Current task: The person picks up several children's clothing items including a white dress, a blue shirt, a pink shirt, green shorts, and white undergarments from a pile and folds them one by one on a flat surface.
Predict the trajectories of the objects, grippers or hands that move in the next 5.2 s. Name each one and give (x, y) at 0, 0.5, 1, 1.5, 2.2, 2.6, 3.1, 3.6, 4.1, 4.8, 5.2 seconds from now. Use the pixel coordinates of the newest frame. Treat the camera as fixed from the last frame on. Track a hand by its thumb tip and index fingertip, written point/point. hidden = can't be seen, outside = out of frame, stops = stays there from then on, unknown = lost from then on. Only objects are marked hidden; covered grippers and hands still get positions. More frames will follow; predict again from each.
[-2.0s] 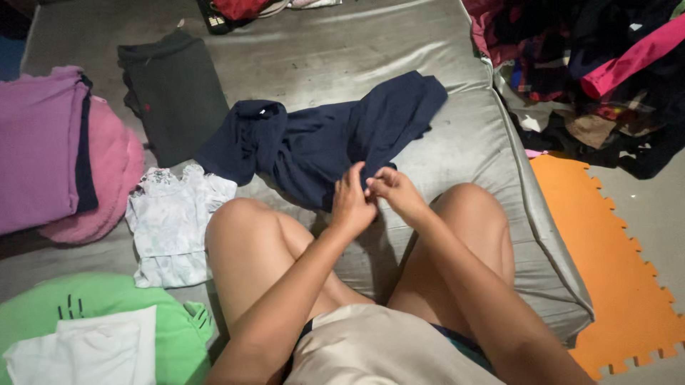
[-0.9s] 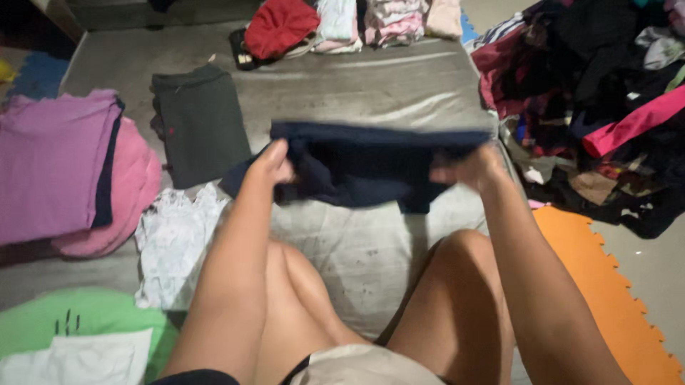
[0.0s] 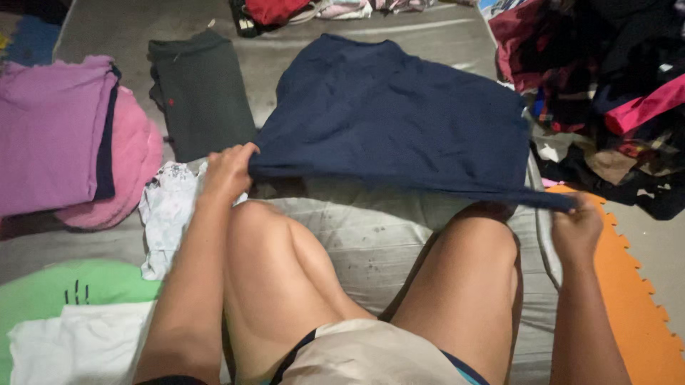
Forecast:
navy blue T-shirt: (391, 120) (390, 147) (400, 128) (396, 121) (408, 116) (412, 22) (386, 127) (380, 138) (381, 145) (388, 146) (390, 133)
left hand: (244, 173)/(255, 153) (243, 188)/(247, 173) (276, 117)/(262, 116) (244, 121)/(244, 120) (248, 20)/(255, 26) outside (246, 145)/(240, 160) (288, 157)/(277, 139) (303, 150)/(281, 131) (297, 154)/(303, 143) (273, 125)/(271, 126)
right hand: (553, 206)/(556, 197) (556, 236)/(550, 224) (529, 179)/(517, 181) (558, 171)/(558, 173) (570, 79)/(588, 73) (600, 61)/(602, 65) (528, 169)/(529, 174) (479, 154)/(502, 141) (436, 160)/(456, 145) (321, 127)/(322, 115) (336, 177)/(320, 170)

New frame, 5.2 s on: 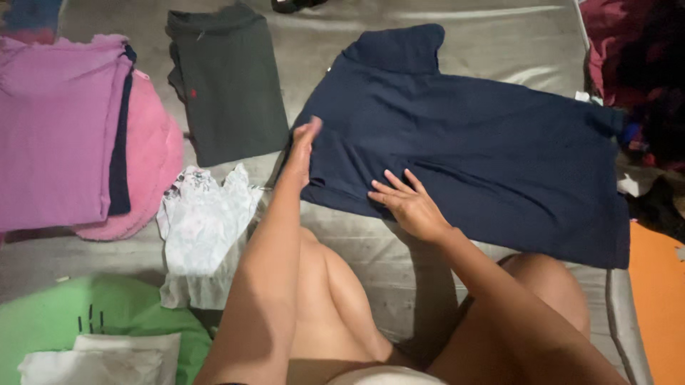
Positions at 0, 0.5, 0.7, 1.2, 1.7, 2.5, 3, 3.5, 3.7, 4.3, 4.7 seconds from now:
navy blue T-shirt: (460, 155) (458, 162) (466, 163) (442, 149) (450, 155) (461, 193) (461, 200) (465, 198) (465, 193) (446, 189) (444, 195)
left hand: (318, 130)/(313, 128) (316, 155)/(301, 141) (320, 154)/(307, 135) (387, 130)/(376, 96) (360, 56)/(348, 45) (331, 157)/(313, 145) (335, 152)/(322, 145) (321, 104)/(313, 108) (311, 111)/(303, 106) (321, 158)/(307, 161) (320, 165)/(300, 156)
right hand: (391, 205)/(373, 195) (395, 191)/(404, 165) (424, 187)/(429, 162) (511, 144)/(539, 125) (558, 129)/(571, 113) (574, 245)/(614, 238) (385, 162)/(403, 151) (399, 165)/(409, 151) (407, 178)/(419, 151) (580, 212)/(631, 221) (595, 229)/(620, 239)

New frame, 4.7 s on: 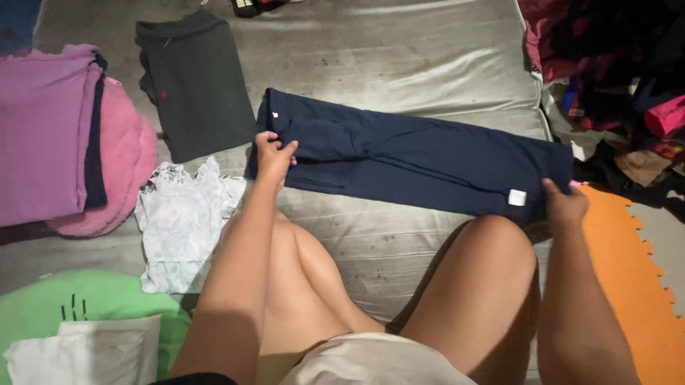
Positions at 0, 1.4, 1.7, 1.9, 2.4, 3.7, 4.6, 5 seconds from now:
navy blue T-shirt: (412, 160) (354, 153) (252, 155) (247, 198) (48, 149) (161, 38) (207, 76) (216, 112)
left hand: (295, 143)/(276, 136) (299, 154)/(277, 144) (307, 155)/(279, 143) (240, 191)/(243, 176) (74, 229)/(103, 194) (177, 107)/(196, 90) (221, 145)/(229, 146) (283, 162)/(272, 159)
right hand: (551, 181)/(575, 189) (403, 139)/(402, 136) (264, 195)/(260, 166) (230, 249)/(226, 238) (100, 45)/(90, 57) outside (258, 91)/(254, 72) (299, 162)/(302, 144)

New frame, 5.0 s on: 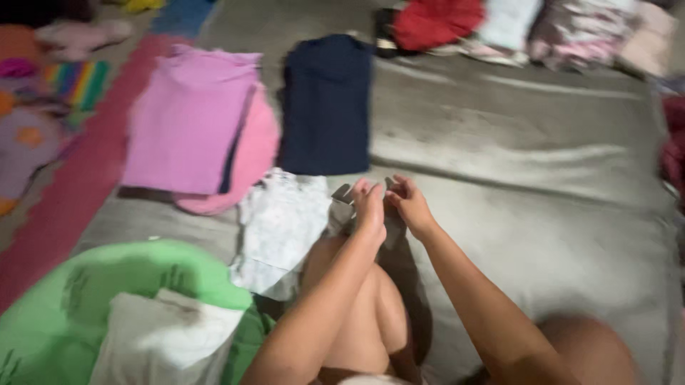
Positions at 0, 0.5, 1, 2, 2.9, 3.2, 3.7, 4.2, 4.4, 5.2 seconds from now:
pink cartoon-print shirt: hidden hidden outside outside (583, 262) (523, 280) (571, 229) (548, 195) (507, 206) (504, 204)
left hand: (376, 186)/(364, 181) (642, 239)/(634, 217) outside outside (478, 176)/(486, 170) (645, 250)/(644, 230) (469, 146)/(476, 139) (437, 209)/(456, 201) (425, 260)/(426, 238) (403, 231)/(418, 223)
right hand: (391, 191)/(396, 175) (621, 234)/(630, 219) outside outside outside (619, 271)/(660, 232) outside outside/(684, 257) (615, 282)/(606, 269) (611, 274)/(618, 258)

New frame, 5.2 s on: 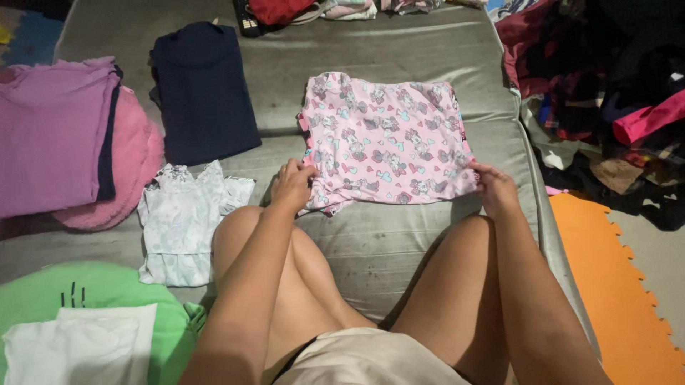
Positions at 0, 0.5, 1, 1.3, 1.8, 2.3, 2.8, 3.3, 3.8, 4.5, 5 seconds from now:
pink cartoon-print shirt: (385, 141) (388, 132) (389, 152) (401, 181) (413, 110) (403, 108) (392, 145) (393, 147) (393, 147) (398, 150) (390, 144)
left hand: (305, 184)/(316, 174) (301, 148)/(303, 149) (304, 173)/(302, 178) (309, 157)/(316, 169) (298, 35)/(305, 52) (306, 111)/(303, 125) (302, 167)/(294, 171) (365, 186)/(356, 159) (321, 147)/(301, 127) (308, 157)/(312, 164) (315, 132)/(302, 114)
right hand: (480, 177)/(483, 164) (497, 150)/(499, 144) (480, 161)/(481, 164) (489, 163)/(487, 175) (532, 53)/(537, 64) (501, 121)/(500, 130) (477, 173)/(483, 179) (360, 181)/(369, 160) (396, 139)/(401, 135) (337, 185)/(331, 176) (445, 141)/(469, 126)

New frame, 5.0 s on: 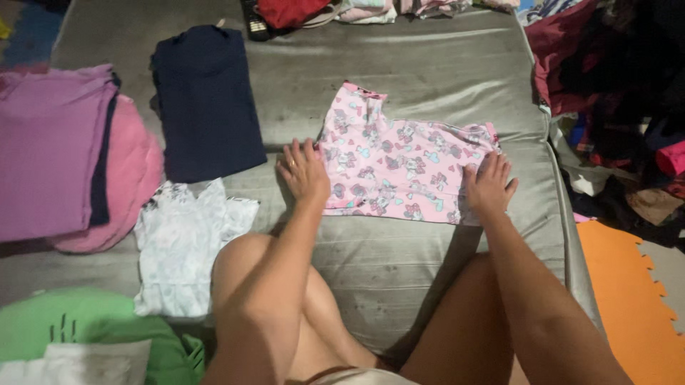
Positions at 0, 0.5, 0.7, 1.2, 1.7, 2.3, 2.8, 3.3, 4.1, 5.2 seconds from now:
pink cartoon-print shirt: (405, 166) (408, 179) (407, 188) (407, 191) (421, 186) (374, 158) (288, 260) outside (110, 381) (165, 262)
left hand: (323, 156)/(308, 137) (342, 113)/(341, 110) (324, 149)/(328, 145) (324, 181)/(310, 177) (335, 186)/(330, 165) (288, 199)/(287, 187) (231, 272)/(247, 250) outside outside/(76, 358) (338, 166)/(312, 132)
right hand: (466, 166)/(493, 150) (498, 139)/(500, 144) (517, 182)/(517, 179) (482, 193)/(506, 196) (499, 154)/(500, 153) (345, 176)/(349, 160) (279, 225)/(263, 226) outside (114, 356)/(113, 356) (342, 168)/(350, 145)

